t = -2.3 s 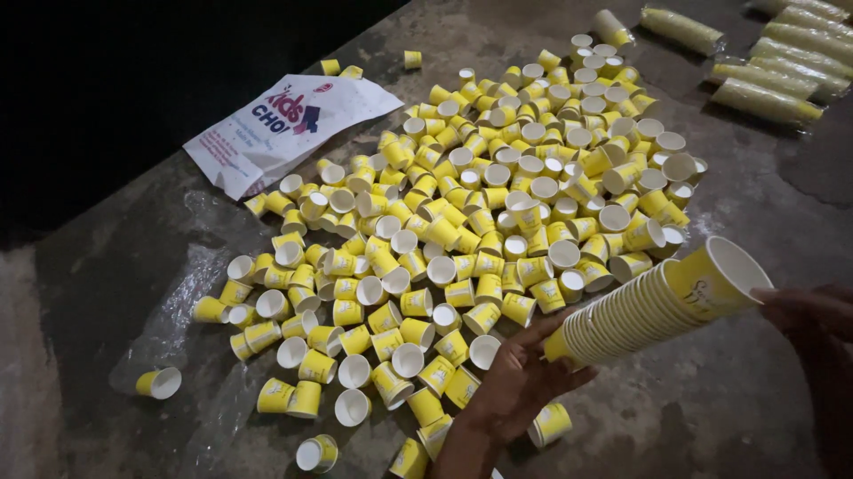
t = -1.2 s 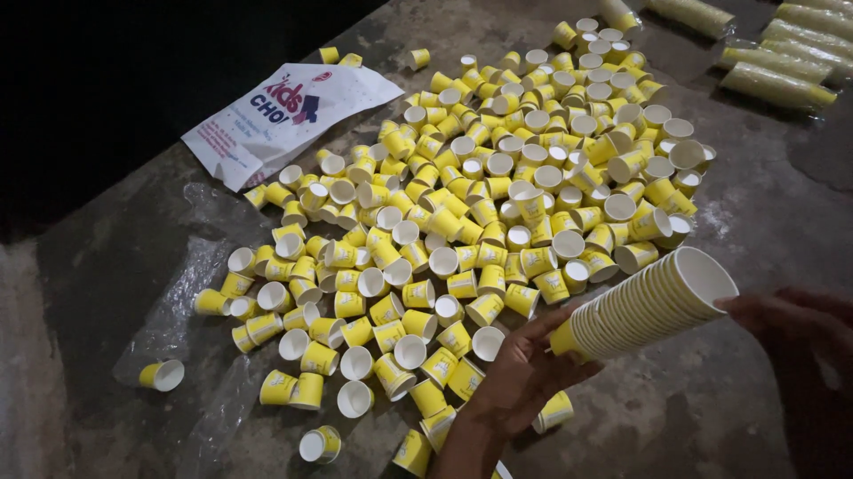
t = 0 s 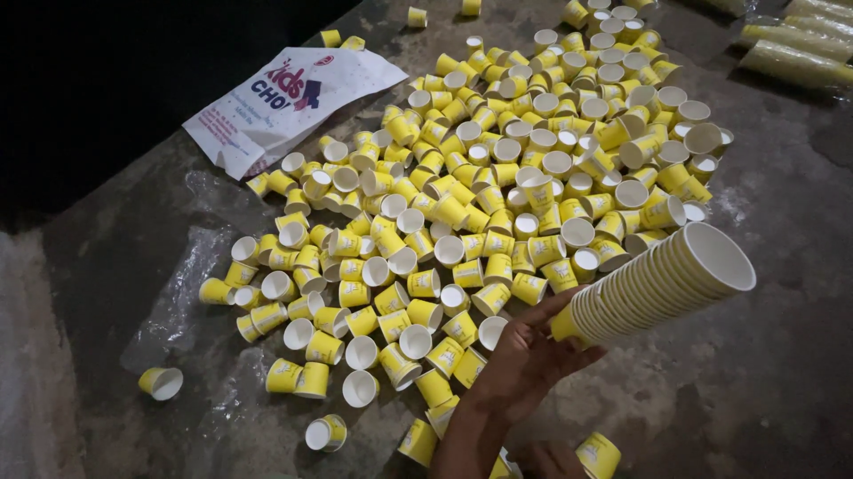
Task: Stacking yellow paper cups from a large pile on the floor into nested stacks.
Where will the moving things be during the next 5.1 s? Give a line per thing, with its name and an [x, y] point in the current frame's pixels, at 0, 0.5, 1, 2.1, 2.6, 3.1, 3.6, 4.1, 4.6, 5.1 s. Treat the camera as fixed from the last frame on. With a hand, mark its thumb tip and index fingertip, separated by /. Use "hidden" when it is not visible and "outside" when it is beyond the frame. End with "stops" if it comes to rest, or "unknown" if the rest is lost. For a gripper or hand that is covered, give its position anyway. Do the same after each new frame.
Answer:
yellow paper cup: [504, 467] [504, 467] [548, 439] hidden hidden hidden [709, 269] hidden hidden hidden
left hand: [579, 346]/[583, 296] [581, 355]/[584, 302] [573, 343]/[580, 295] [544, 318]/[574, 294] [570, 341]/[576, 295] [576, 345]/[580, 296] [578, 347]/[584, 299] [575, 341]/[579, 295] stops

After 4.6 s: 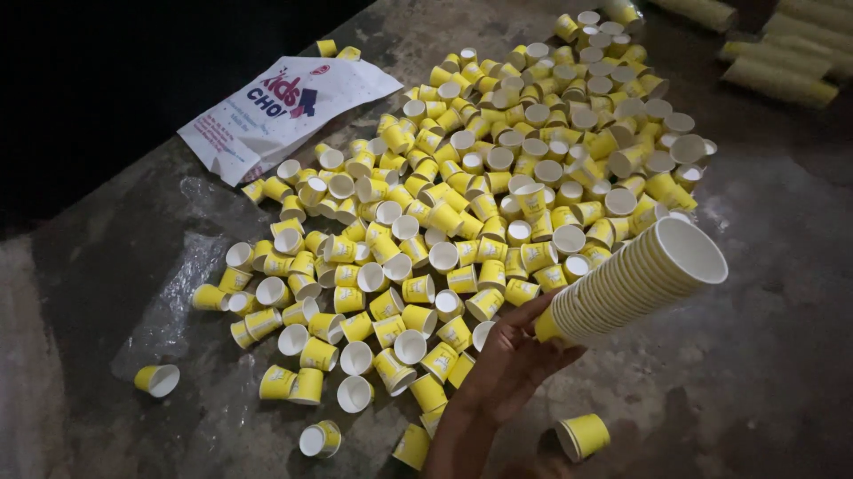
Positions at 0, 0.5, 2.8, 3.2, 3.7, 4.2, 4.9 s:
stack of nested yellow paper cups: [629, 283] [637, 281] [635, 286] [634, 285] [640, 280] stops
yellow paper cup: hidden hidden [716, 244] [693, 254] hidden hidden hidden
right hand: [713, 435]/[716, 417] [698, 429]/[704, 406] [736, 265]/[737, 226] [663, 307]/[707, 243] [644, 400]/[644, 380] [495, 454]/[498, 413] [505, 454]/[500, 428]

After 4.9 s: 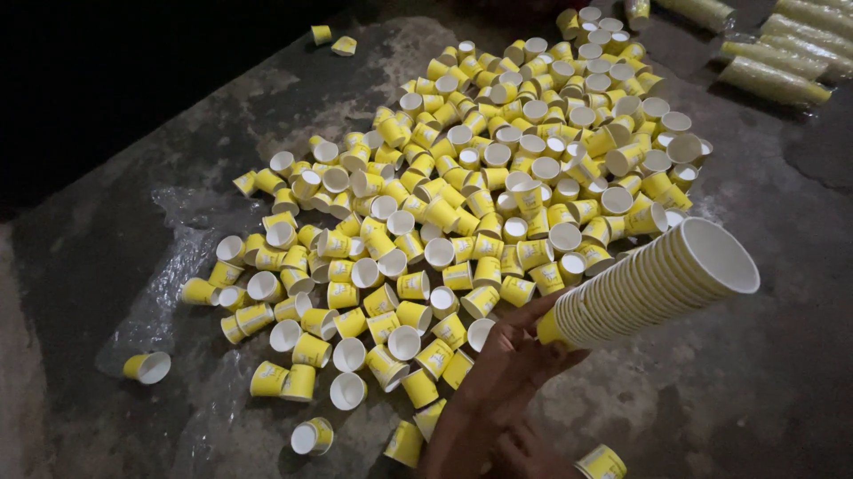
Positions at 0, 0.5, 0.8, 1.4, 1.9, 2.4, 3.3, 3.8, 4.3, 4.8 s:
stack of nested yellow paper cups: [645, 286] [637, 286] [638, 283] [634, 284] [637, 287] [631, 282] [633, 277] [638, 283] [627, 285] [636, 287]
yellow paper cup: hidden hidden [503, 445] [529, 421] [530, 429] [530, 419] [811, 347] [793, 306] [761, 231] [734, 234]

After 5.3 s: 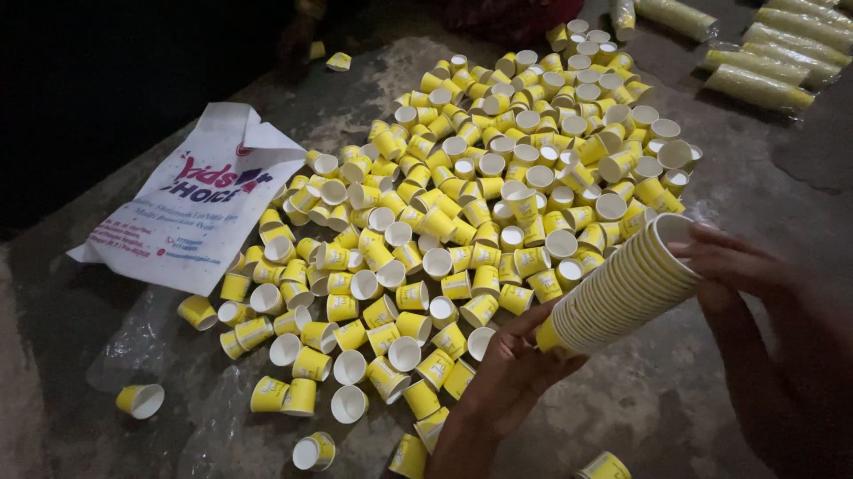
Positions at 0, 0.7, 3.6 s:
stack of nested yellow paper cups: [624, 287] [604, 268] [628, 282]
left hand: [566, 352]/[570, 304] [548, 342]/[547, 296] [552, 363]/[559, 298]
right hand: [706, 287]/[698, 261] [662, 385]/[678, 340] unknown

